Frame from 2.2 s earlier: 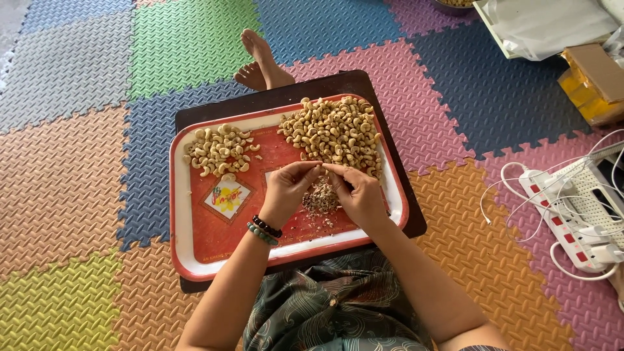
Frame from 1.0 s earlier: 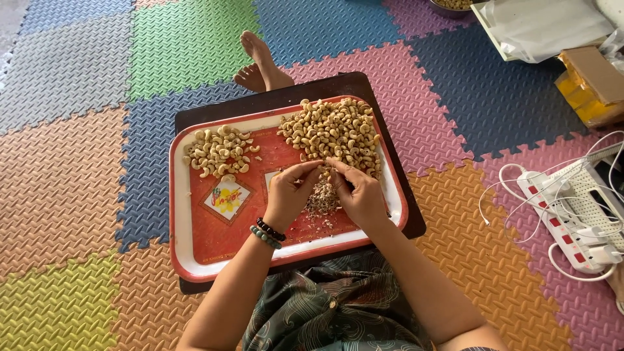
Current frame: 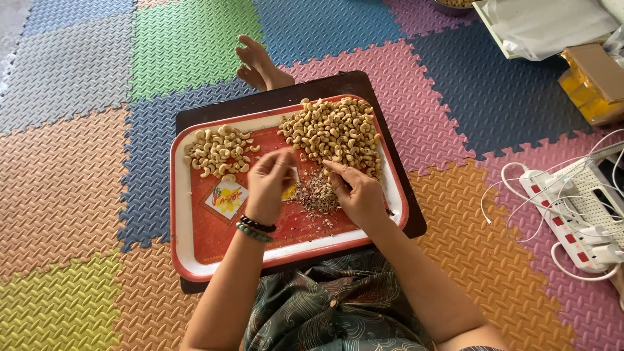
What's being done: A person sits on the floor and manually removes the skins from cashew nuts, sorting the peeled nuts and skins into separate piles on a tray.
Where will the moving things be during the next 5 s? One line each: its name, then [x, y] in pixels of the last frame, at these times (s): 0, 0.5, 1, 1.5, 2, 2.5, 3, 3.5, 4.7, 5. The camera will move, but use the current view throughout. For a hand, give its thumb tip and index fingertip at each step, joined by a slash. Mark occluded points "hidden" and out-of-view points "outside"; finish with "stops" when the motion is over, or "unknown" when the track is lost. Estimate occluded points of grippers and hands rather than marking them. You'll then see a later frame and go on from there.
cashew nut: hidden [300, 154] [321, 167] stops
left hand: [285, 153]/[291, 153] [302, 157]/[300, 152] [314, 171]/[312, 160] [317, 174]/[316, 162] [316, 172]/[316, 163] [310, 166]/[313, 163] [311, 168]/[314, 161] [312, 169]/[313, 157] [310, 169]/[313, 160] [312, 170]/[315, 163]

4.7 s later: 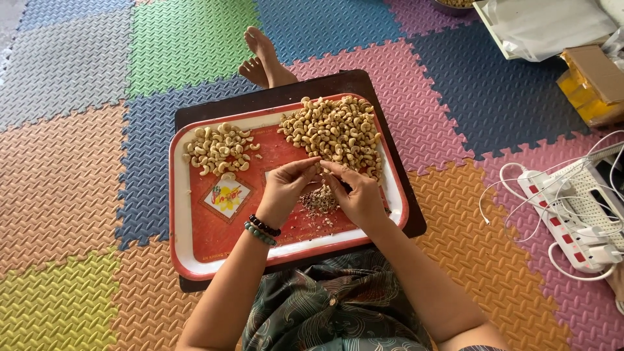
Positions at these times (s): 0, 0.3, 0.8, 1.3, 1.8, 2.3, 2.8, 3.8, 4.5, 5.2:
cashew nut: [320, 165] [318, 167] [319, 169] [320, 171] [320, 171] [321, 162] [319, 168] [267, 144] hidden hidden
cashew nut: hidden hidden hidden hidden hidden hidden hidden hidden [301, 139] [321, 168]
left hand: [311, 169]/[314, 159] [313, 170]/[316, 162] [317, 172]/[317, 164] [317, 176]/[316, 164] [318, 174]/[318, 167] [310, 169]/[315, 156] [313, 171]/[318, 162] [263, 145]/[268, 143] [301, 141]/[302, 136] [315, 169]/[319, 160]

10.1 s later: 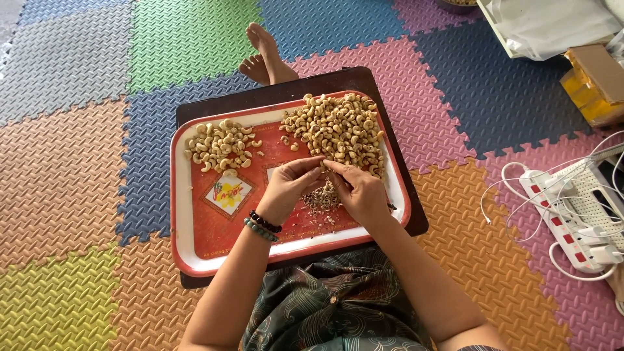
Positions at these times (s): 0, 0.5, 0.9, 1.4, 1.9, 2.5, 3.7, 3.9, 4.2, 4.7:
cashew nut: [323, 166] [323, 168] [322, 168] [322, 166] [323, 166] [323, 167] [324, 167] [321, 167] [236, 130] hidden
cashew nut: [294, 146] [294, 146] [294, 146] [294, 146] [294, 146] [294, 146] [294, 146] [294, 146] [294, 146] [308, 152]
left hand: [316, 170]/[319, 159] [315, 172]/[319, 162] [316, 172]/[319, 161] [312, 169]/[318, 158] [318, 170]/[321, 162] [319, 171]/[319, 165] [321, 170]/[321, 165] [316, 171]/[315, 165] [240, 132]/[237, 120] [309, 159]/[304, 153]

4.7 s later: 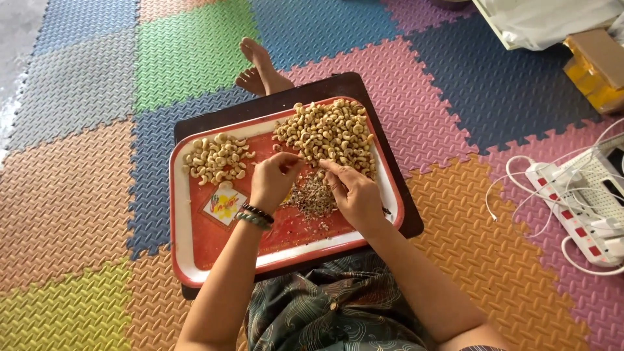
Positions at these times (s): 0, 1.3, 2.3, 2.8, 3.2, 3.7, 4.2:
cashew nut: [301, 160] [311, 175] [311, 175] [314, 178] [310, 172] stops
left hand: [304, 167]/[299, 161] [315, 184]/[311, 178] [311, 184]/[312, 178] [313, 187]/[312, 178] [307, 176]/[308, 166] [308, 179]/[310, 163] [310, 181]/[309, 166]
right hand: [329, 176]/[321, 164] [320, 182]/[316, 174] [319, 181]/[315, 173] [321, 178]/[316, 170] [321, 181]/[315, 175] [319, 183]/[315, 176] [316, 185]/[315, 176]

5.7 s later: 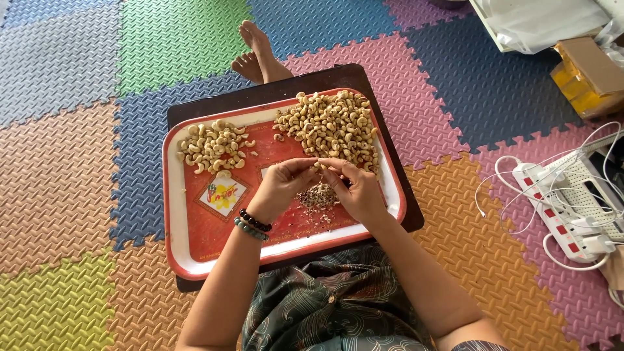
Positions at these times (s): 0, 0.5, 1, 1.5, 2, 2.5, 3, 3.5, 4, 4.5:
cashew nut: [318, 166] [320, 167] [316, 166] [316, 164] [313, 162] [315, 162] [317, 163] [314, 165] [286, 148] hidden
left hand: [310, 171]/[315, 159] [310, 172]/[315, 160] [309, 168]/[315, 166] [306, 165]/[314, 165] [304, 162]/[309, 154] [309, 165]/[312, 158] [309, 166]/[313, 157] [307, 163]/[316, 164] [281, 146]/[286, 145] [278, 139]/[282, 128]

